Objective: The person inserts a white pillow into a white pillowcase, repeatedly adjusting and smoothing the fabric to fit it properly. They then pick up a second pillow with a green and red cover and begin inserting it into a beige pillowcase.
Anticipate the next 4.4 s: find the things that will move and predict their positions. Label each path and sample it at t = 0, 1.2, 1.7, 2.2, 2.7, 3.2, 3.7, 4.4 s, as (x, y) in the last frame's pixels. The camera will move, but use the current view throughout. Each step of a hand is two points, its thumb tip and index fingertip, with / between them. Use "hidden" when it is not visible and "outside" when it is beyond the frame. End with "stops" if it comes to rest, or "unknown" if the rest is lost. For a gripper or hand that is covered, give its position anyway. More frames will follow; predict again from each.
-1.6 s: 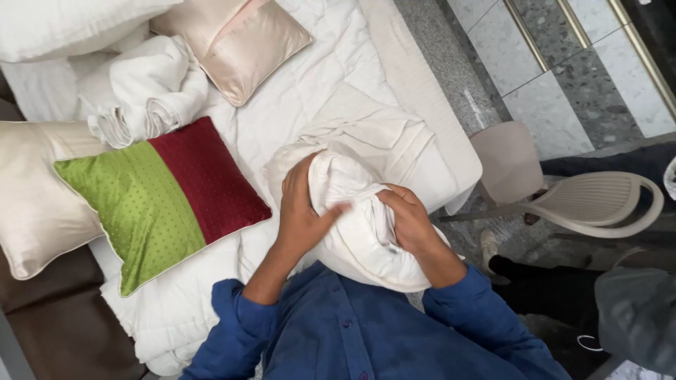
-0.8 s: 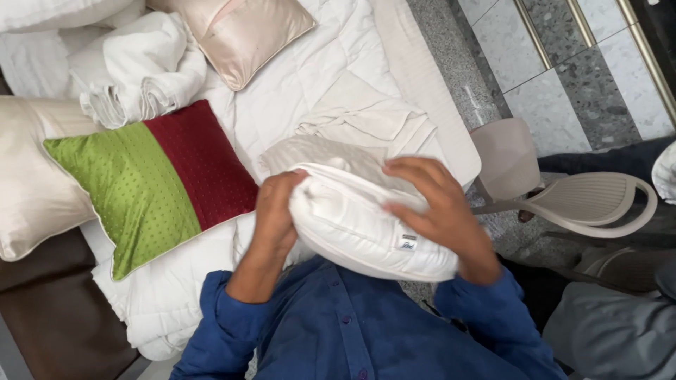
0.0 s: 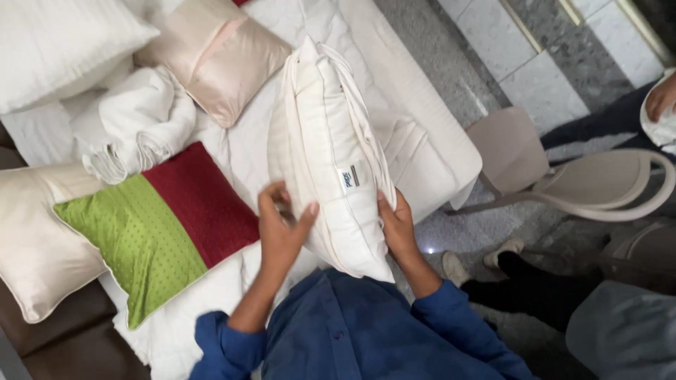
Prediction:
white pillow with label: (336, 174) (290, 182) (324, 184) (400, 208) (394, 222) (382, 208) (362, 190) (346, 237)
off-white striped pillowcase: (290, 158) (323, 153) (360, 153) (362, 150) (347, 167) (329, 162) (312, 155) (279, 207)
left hand: (316, 206)/(279, 182) (274, 233)/(274, 216) (293, 218)/(300, 210) (351, 226)/(358, 222) (356, 207)/(353, 211) (340, 246)/(326, 258) (352, 265)/(315, 238) (278, 283)/(266, 261)
right hand: (386, 191)/(377, 180) (348, 245)/(335, 209) (365, 251)/(346, 219) (456, 130)/(463, 95) (433, 139)/(414, 134) (452, 142)/(437, 136) (408, 159)/(401, 148) (391, 202)/(387, 184)

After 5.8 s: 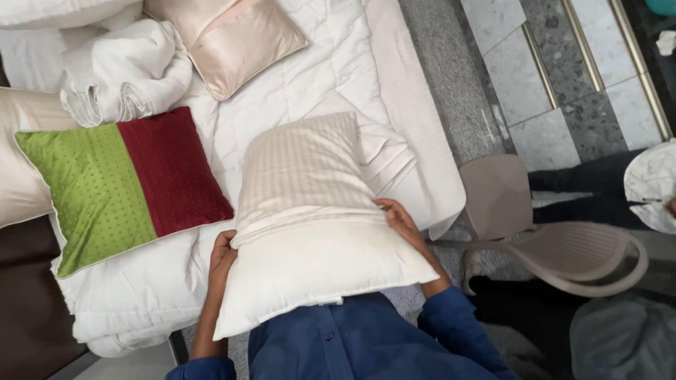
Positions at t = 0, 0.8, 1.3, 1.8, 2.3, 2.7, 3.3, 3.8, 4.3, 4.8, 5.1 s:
white pillow with label: (317, 248) (308, 247) (301, 245) (307, 240) (309, 239) (313, 235) (317, 239) (326, 204) (328, 201) (311, 226) (314, 227)
off-white striped pillowcase: (304, 177) (301, 166) (292, 160) (298, 156) (299, 158) (308, 155) (312, 164) (309, 138) (305, 139) (294, 154) (298, 151)
left hand: (238, 249)/(241, 234) (242, 205)/(251, 215) (257, 214)/(247, 195) (254, 186)/(253, 204) (229, 204)/(220, 201) (245, 233)/(248, 229) (246, 225)/(241, 212) (284, 223)/(265, 195) (293, 257)/(292, 238) (260, 254)/(247, 232) (278, 237)/(278, 223)
right hand: (386, 210)/(375, 203) (364, 207)/(360, 212) (357, 212)/(352, 197) (357, 189)/(353, 192) (377, 209)/(382, 193) (382, 213)/(373, 214) (393, 209)/(374, 207) (374, 192)/(370, 182) (287, 203)/(271, 186) (330, 239)/(331, 214) (343, 218)/(339, 196)

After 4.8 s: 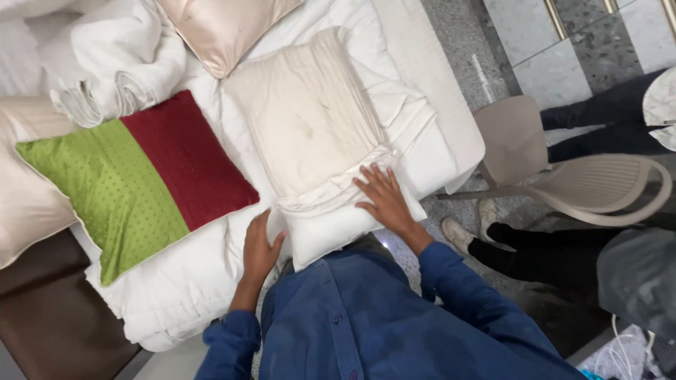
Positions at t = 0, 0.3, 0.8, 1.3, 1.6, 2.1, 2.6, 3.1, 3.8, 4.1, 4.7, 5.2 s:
white pillow with label: (333, 195) (335, 197) (333, 199) (326, 199) (323, 203) (323, 205) (331, 208) (333, 203) (347, 216) (354, 236) (331, 241) (320, 243)
off-white striped pillowcase: (306, 121) (310, 118) (310, 121) (304, 120) (298, 124) (303, 127) (306, 132) (304, 132) (305, 147) (303, 168) (282, 175) (273, 168)
left hand: (283, 230)/(267, 209) (299, 211)/(297, 196) (293, 195)/(287, 215) (311, 213)/(307, 193) (309, 205)/(306, 194) (297, 185)/(293, 192) (285, 221)/(258, 211) (274, 212)/(276, 207) (261, 220)/(273, 215) (247, 223)/(267, 214) (246, 225)/(225, 211) (255, 216)/(250, 210)
right hand: (355, 207)/(353, 181) (365, 184)/(358, 161) (361, 170)/(366, 175) (340, 206)/(340, 188) (338, 195)/(329, 180) (331, 180)/(330, 174) (374, 191)/(374, 167) (375, 166)/(372, 155) (393, 146)/(380, 158) (395, 161)/(388, 148) (387, 175)/(382, 158) (358, 183)/(354, 181)

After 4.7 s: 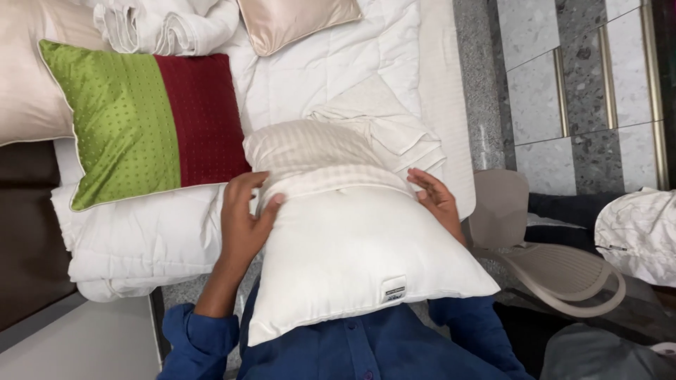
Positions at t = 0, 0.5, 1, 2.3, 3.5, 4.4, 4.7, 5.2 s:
white pillow with label: (349, 232) (337, 231) (337, 226) (342, 224) (341, 213) (338, 214) (355, 212) (302, 185)
off-white striped pillowcase: (322, 156) (315, 147) (319, 145) (326, 135) (331, 133) (330, 133) (370, 120) (365, 104)
left hand: (280, 191)/(263, 171) (288, 185)/(283, 178) (278, 156)/(275, 164) (250, 164)/(269, 162) (284, 139)/(282, 146) (273, 191)/(267, 168) (260, 176)/(261, 154) (224, 179)/(236, 159)
right hand: (415, 188)/(414, 171) (387, 187)/(382, 184) (383, 163)/(378, 168) (413, 182)/(407, 180) (388, 147)/(386, 155) (406, 189)/(406, 178) (433, 165)/(429, 154) (353, 118)/(350, 97)

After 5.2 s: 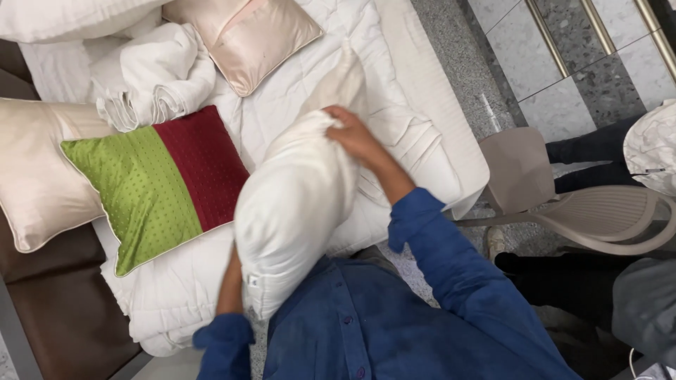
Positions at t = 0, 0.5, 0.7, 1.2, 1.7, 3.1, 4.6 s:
white pillow with label: (296, 206) (262, 243) (261, 246) (269, 224) (301, 217) (325, 219) (338, 216)
off-white striped pillowcase: (333, 116) (283, 159) (285, 158) (285, 139) (312, 120) (306, 143) (307, 150)
left hand: (222, 219)/(231, 199) (253, 265)/(223, 232) (256, 252)/(230, 226) (254, 212)/(231, 200) (268, 202)/(245, 186) (272, 195)/(264, 196) (273, 212)/(270, 208)
right hand: (325, 132)/(317, 114) (300, 217)/(299, 205) (299, 257)/(300, 228) (305, 205)/(299, 196) (286, 186)/(281, 176) (361, 175)/(362, 176) (377, 175)/(374, 174)

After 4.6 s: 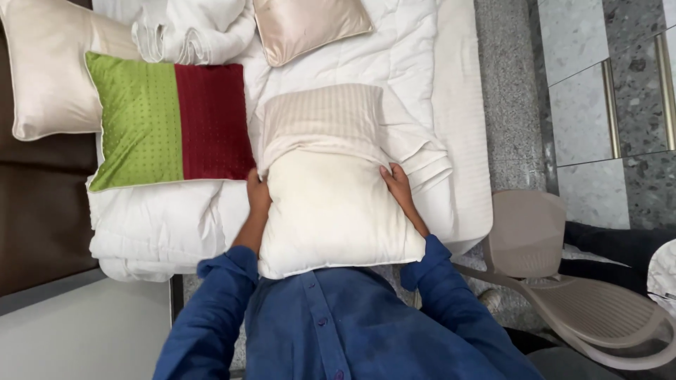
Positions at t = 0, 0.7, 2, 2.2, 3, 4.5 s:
white pillow with label: (330, 195) (324, 199) (324, 180) (330, 147) (310, 122) (356, 109)
off-white striped pillowcase: (320, 121) (313, 123) (300, 109) (280, 93) (324, 206) (322, 190)
left hand: (269, 171)/(269, 167) (247, 159)/(253, 152) (269, 204)/(258, 180) (271, 187)/(260, 168) (270, 157)/(260, 148) (305, 157)/(295, 131)
right hand: (380, 167)/(379, 166) (382, 160)/(380, 154) (385, 178)/(391, 159) (389, 157)/(395, 140) (362, 131)/(369, 130) (333, 183)/(334, 166)

